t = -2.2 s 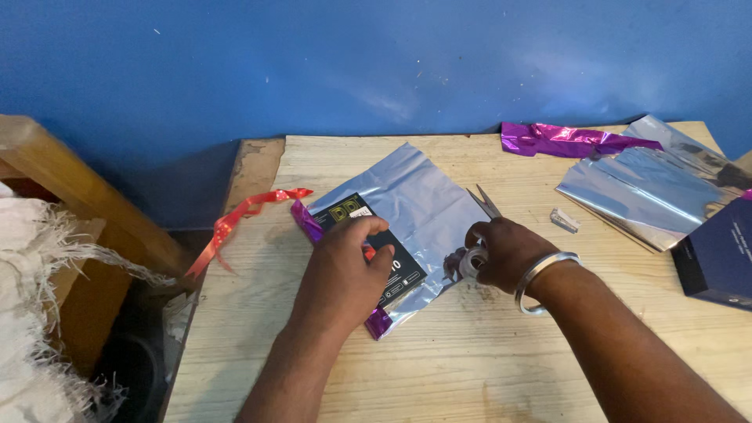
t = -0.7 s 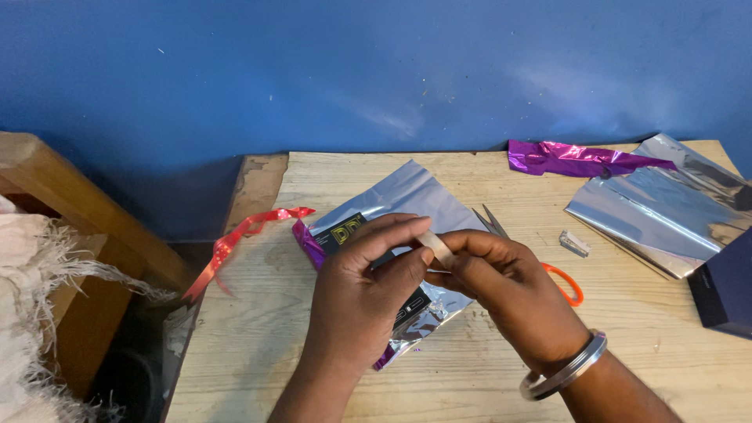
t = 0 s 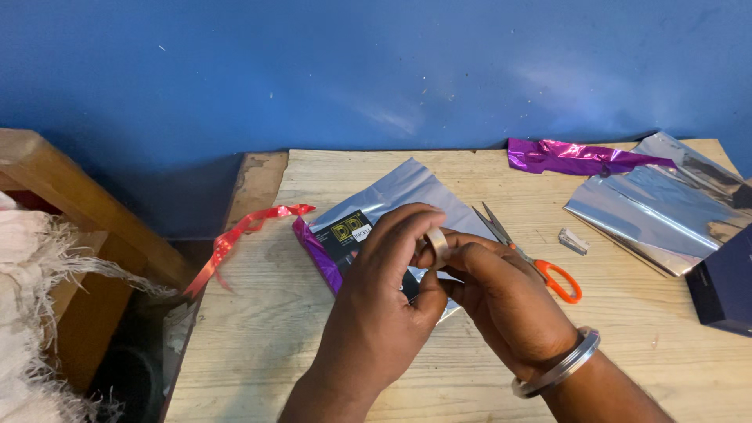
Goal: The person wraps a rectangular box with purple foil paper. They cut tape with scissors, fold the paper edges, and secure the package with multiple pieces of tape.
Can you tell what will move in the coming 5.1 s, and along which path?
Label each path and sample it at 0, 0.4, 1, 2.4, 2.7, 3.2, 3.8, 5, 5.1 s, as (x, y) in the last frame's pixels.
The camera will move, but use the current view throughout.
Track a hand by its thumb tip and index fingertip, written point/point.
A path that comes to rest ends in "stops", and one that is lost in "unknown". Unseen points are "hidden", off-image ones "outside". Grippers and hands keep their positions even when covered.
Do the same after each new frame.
small roll of clear tape: (436, 248) (431, 244) (438, 232) (455, 225) (466, 234) (448, 213) (445, 220) (442, 230) (441, 231)
left hand: (430, 280)/(439, 213) (433, 258)/(445, 215) (427, 242)/(434, 225) (461, 245)/(448, 194) (465, 261)/(470, 214) (444, 236)/(435, 192) (440, 239)/(443, 217) (427, 216)/(434, 199) (421, 212)/(436, 205)
right hand: (459, 248)/(425, 251) (447, 252)/(415, 248) (448, 247)/(453, 225) (468, 249)/(444, 235) (478, 241)/(449, 233) (458, 233)/(429, 220) (438, 256)/(432, 224) (462, 255)/(439, 234) (459, 256)/(437, 238)

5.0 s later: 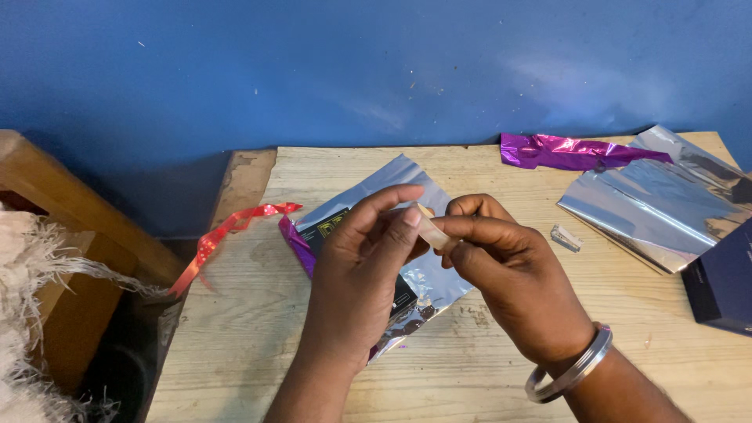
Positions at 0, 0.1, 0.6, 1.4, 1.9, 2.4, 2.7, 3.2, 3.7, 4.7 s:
small roll of clear tape: (430, 229) (429, 230) (436, 236) (436, 229) (434, 247) (434, 256) (437, 255) (437, 257) (444, 235) (438, 235)
left hand: (413, 215)/(421, 197) (407, 211)/(424, 203) (419, 215)/(429, 202) (414, 212)/(422, 218) (423, 254)/(408, 276) (432, 266)/(432, 280) (434, 262)/(440, 279) (429, 265)/(424, 301) (415, 243)/(421, 226) (420, 249)/(429, 232)
right hand: (451, 255)/(427, 233) (448, 256)/(425, 237) (450, 254)/(428, 246) (458, 243)/(433, 225) (445, 252)/(438, 233) (450, 259)/(438, 238) (451, 254)/(440, 234) (449, 258)/(440, 240) (462, 240)/(457, 219) (450, 253)/(446, 232)

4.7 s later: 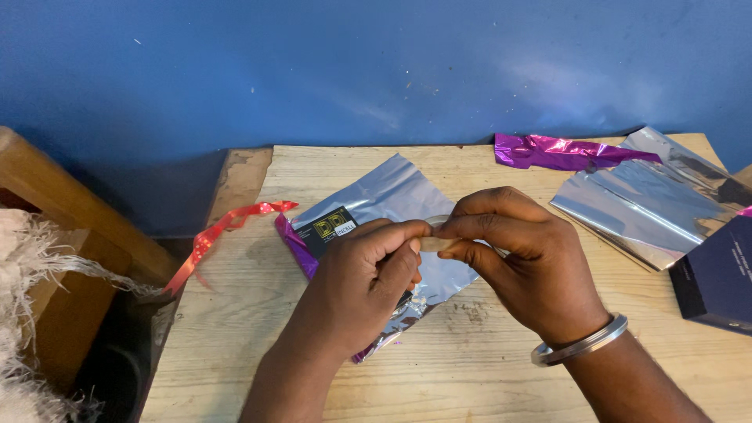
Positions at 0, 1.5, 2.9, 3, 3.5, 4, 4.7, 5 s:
small roll of clear tape: (437, 234) (442, 228) (420, 231) (414, 229) (414, 225) (380, 204) (405, 200) (412, 202)
orange-handled scissors: hidden hidden (501, 252) (500, 254) (509, 250) (474, 257) (430, 232) (425, 233)
left hand: (418, 248)/(428, 231) (420, 235)/(414, 227) (396, 229)/(407, 239) (392, 225)/(404, 233) (380, 219)/(403, 223) (347, 207)/(356, 212) (369, 209)/(385, 205) (374, 206)/(391, 204)
right hand: (448, 252)/(445, 231) (448, 257)/(448, 234) (497, 266)/(500, 250) (509, 280)/(516, 260) (514, 277)/(526, 259) (583, 228)/(481, 299) (518, 207)/(435, 271) (509, 217)/(431, 269)

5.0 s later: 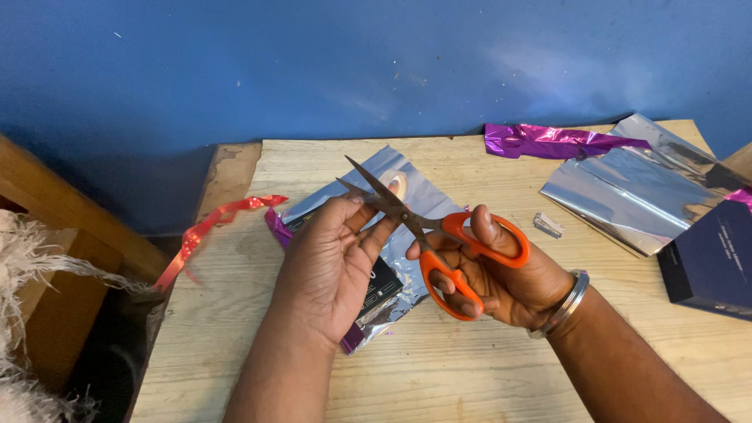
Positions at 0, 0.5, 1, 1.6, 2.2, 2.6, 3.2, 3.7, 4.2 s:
small roll of clear tape: (394, 188) (393, 198) (402, 209) (408, 225) (493, 276) (478, 273) stops
orange-handled scissors: (408, 219) (420, 208) (502, 225) (498, 232) stops
small piece of clear tape: hidden hidden (381, 209) (412, 226) (515, 211) (472, 217) (359, 250) (325, 253) (296, 235)
left hand: (356, 193)/(374, 191) (359, 200)/(377, 197) (370, 202)/(378, 205) (400, 218)/(405, 225) (496, 280)/(493, 263) (457, 269)/(457, 251) (366, 254)/(362, 244) (314, 259)/(321, 251) (291, 234)/(295, 228)
right hand: (489, 200)/(415, 255) (501, 185)/(426, 246) (498, 254)/(514, 245) (413, 239)/(418, 220) (517, 211)/(516, 219) (475, 221)/(471, 226) (363, 272)/(361, 267) (335, 253)/(343, 258) (300, 233)/(306, 241)

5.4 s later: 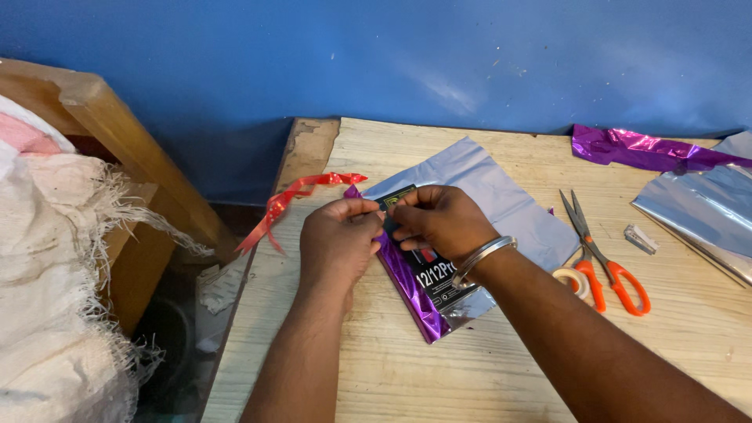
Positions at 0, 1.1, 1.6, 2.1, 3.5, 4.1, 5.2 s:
small piece of clear tape: (385, 211) (370, 208) (371, 209) (371, 211) hidden hidden hidden
left hand: (381, 217)/(380, 210) (395, 243)/(365, 197) (397, 242)/(364, 198) (396, 243)/(364, 198) (366, 210)/(320, 197) (396, 259)/(385, 258) (379, 216)/(391, 234)
right hand: (396, 209)/(397, 216) (369, 206)/(386, 212) (370, 214)/(388, 211) (372, 220)/(398, 215) (446, 202)/(452, 198) (455, 267)/(456, 232) (462, 245)/(452, 226)

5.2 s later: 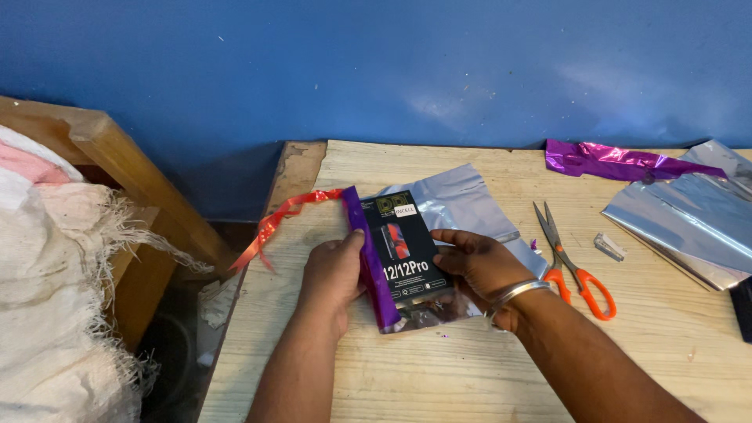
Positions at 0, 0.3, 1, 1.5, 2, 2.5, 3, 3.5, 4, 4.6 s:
black 12/12Pro phone screen box: (403, 247) (407, 236) (403, 235) (402, 246) (443, 282) (472, 281) (483, 197) (437, 236) stops
purple and silver foil wrapping sheet: (441, 239) (443, 239) (445, 236) (455, 253) (477, 272) (520, 266) (487, 276) (461, 290) (463, 290) (465, 299)
left hand: (359, 231)/(372, 248) (350, 212)/(374, 213) (384, 235)/(399, 217) (370, 243)/(402, 219) (435, 279)/(470, 266) (457, 281)/(492, 267) (394, 179)/(415, 179) (398, 252)/(395, 243) (367, 269)/(374, 241) (464, 342)/(461, 296)
right hand: (437, 256)/(429, 239) (442, 254)/(427, 230) (426, 262)/(421, 241) (479, 219)/(475, 194) (504, 255)/(492, 167) (540, 240)/(533, 213) (545, 181)/(539, 188) (487, 242)/(485, 232) (507, 243)/(505, 217) (461, 260)/(452, 244)

